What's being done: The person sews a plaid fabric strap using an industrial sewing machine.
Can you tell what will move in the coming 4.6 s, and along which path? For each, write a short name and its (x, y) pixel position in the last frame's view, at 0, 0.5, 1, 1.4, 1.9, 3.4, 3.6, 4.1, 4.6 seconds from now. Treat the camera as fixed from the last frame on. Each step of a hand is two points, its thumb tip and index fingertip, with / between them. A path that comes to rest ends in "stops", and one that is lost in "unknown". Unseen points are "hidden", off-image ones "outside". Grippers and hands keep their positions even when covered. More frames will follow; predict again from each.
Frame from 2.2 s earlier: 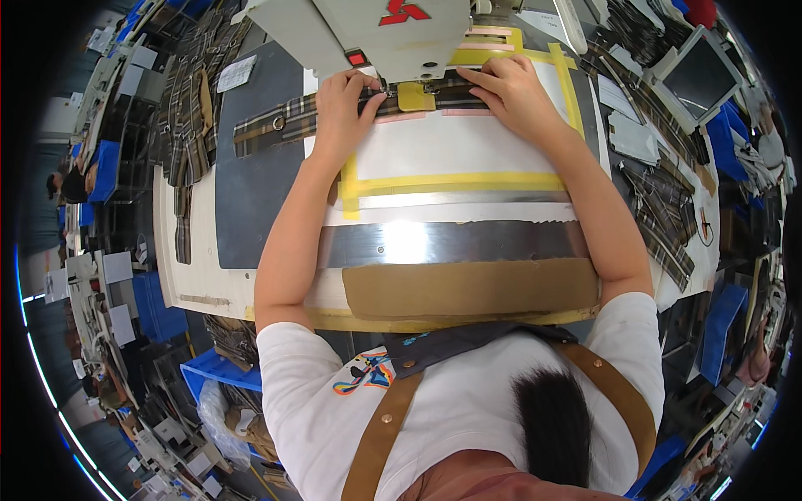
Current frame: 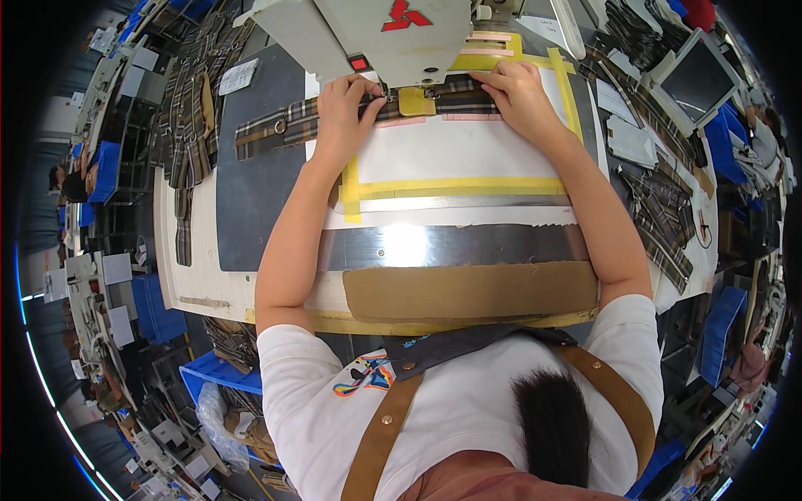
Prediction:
narrow plaid fabric strip: (446, 85) (446, 85) (445, 85) (447, 85) (450, 76) (396, 93) (397, 92) (396, 99) (379, 90)
left hand: (381, 101)/(375, 91) (381, 102)/(375, 91) (381, 102)/(376, 91) (382, 102)/(377, 91) (386, 100)/(380, 91) (420, 117)/(419, 91) (414, 117)/(412, 91) (401, 119)/(412, 91) (401, 89)/(388, 87)
right hand: (487, 85)/(474, 72) (496, 83)/(477, 72) (498, 87)/(479, 73) (497, 90)/(483, 79) (474, 72)/(459, 65) (442, 119)/(433, 104) (429, 116)/(422, 104) (403, 148)/(392, 125) (491, 52)/(481, 24)

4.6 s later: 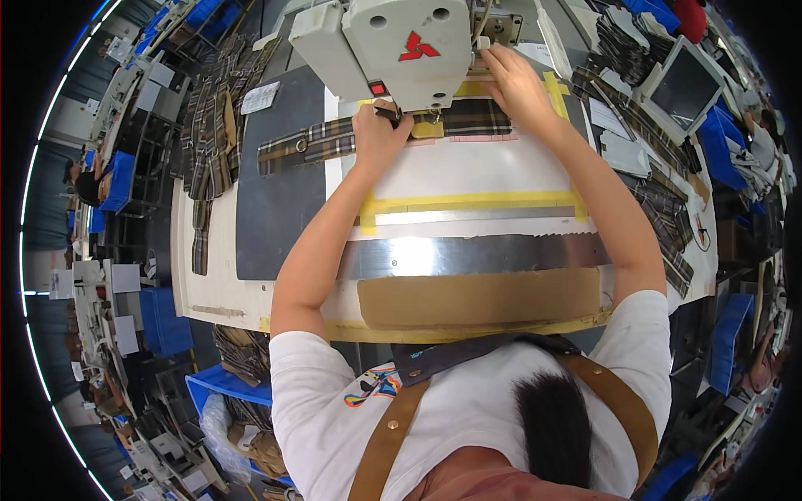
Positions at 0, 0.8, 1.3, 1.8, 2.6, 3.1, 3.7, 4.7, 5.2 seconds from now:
narrow plaid fabric strip: (390, 116) (387, 118) (386, 127) (382, 125) (395, 123) (381, 120) (380, 124) (426, 135) (455, 144)
yellow-taped metal guide plate: (477, 76) (484, 98) stops
left hand: (410, 116)/(398, 114) (407, 121)/(398, 124) (408, 130)/(397, 131) (405, 127)/(398, 126) (425, 150)/(417, 127) (402, 121)/(398, 120) (396, 125)/(395, 122) (425, 151)/(426, 139) (433, 156)/(439, 139)
right hand: (490, 79)/(480, 54) (490, 144)/(486, 134) (490, 145)/(488, 134) (489, 143)/(487, 135) (491, 144)/(487, 135) (488, 148)/(476, 130) (469, 138)/(442, 117) (460, 140)/(442, 122) (469, 137)/(442, 122)

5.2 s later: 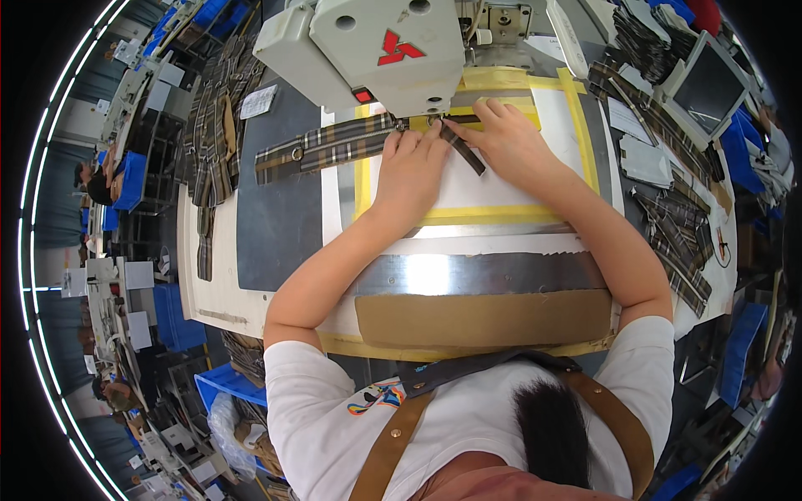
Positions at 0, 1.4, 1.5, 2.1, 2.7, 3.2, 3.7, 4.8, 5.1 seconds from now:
narrow plaid fabric strip: (462, 148) (475, 120) stops
left hand: (439, 160)/(445, 142) (422, 153)/(445, 126) (421, 155)/(449, 122) (424, 159)/(451, 121) (424, 158)/(441, 138) (419, 166)/(453, 135) (418, 167)/(450, 135) (429, 162)/(451, 125) (431, 160)/(451, 124)
right hand: (478, 140)/(449, 123) (495, 117)/(517, 114) (496, 118)/(516, 116) stops

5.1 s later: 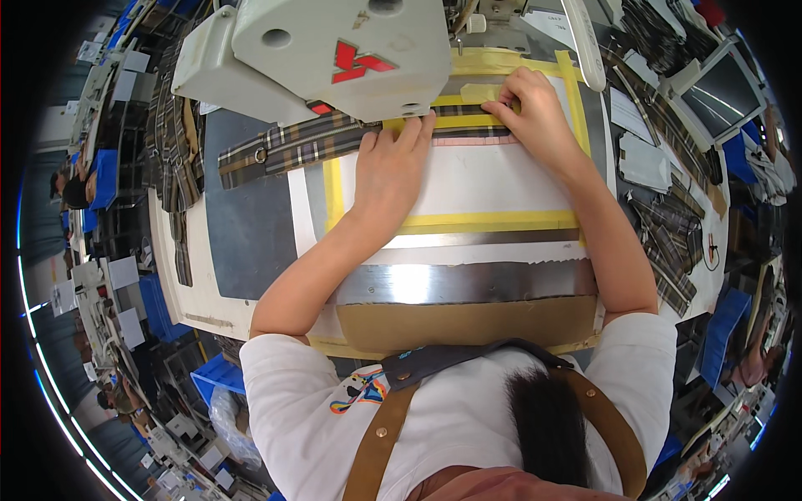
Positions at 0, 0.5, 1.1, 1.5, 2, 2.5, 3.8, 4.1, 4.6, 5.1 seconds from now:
left hand: (408, 153)/(430, 112) (408, 154)/(435, 111) (409, 153)/(435, 113) (410, 151)/(438, 112) (412, 152)/(437, 112) (412, 152)/(434, 111) (401, 158)/(424, 119) (398, 160)/(421, 124) stops
right hand: (488, 104)/(508, 105) (492, 107)/(512, 107) (545, 113)/(518, 107) (504, 141)/(475, 130) (495, 139)/(458, 114) (483, 133)/(447, 111) (464, 133)/(444, 113) (464, 137)/(444, 115) (470, 140)/(443, 110) (470, 140)/(442, 106)

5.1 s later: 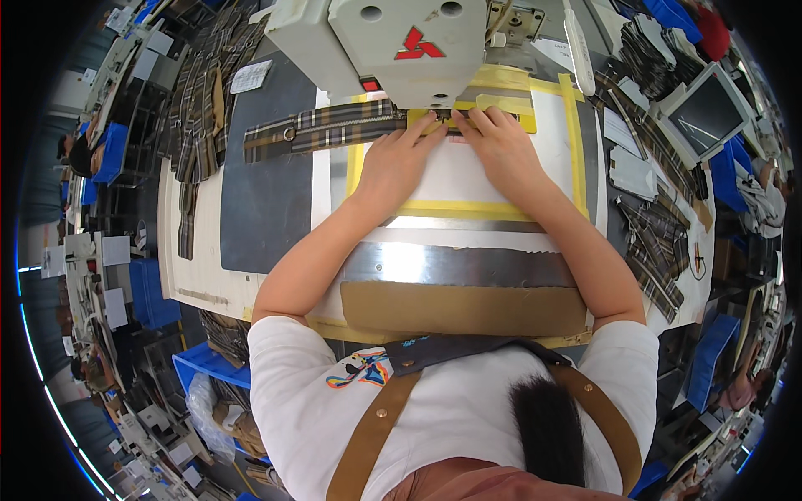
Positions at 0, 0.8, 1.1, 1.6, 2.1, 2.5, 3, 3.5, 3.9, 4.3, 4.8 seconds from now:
left hand: (417, 154)/(440, 128) (421, 149)/(440, 126) (418, 140)/(437, 125) (354, 108)/(363, 104) (337, 101)/(346, 96) (334, 99)/(344, 96) (336, 100)/(346, 96) (336, 100)/(345, 94) (329, 96)/(339, 91) stops

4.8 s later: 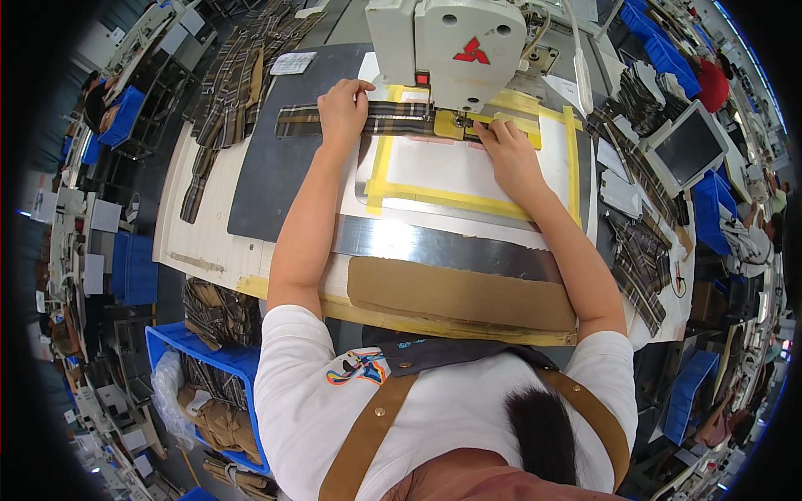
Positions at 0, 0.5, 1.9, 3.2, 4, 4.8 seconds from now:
left hand: (361, 93)/(372, 91) (361, 92)/(372, 90) (429, 143)/(445, 131) (444, 153)/(457, 128) stops

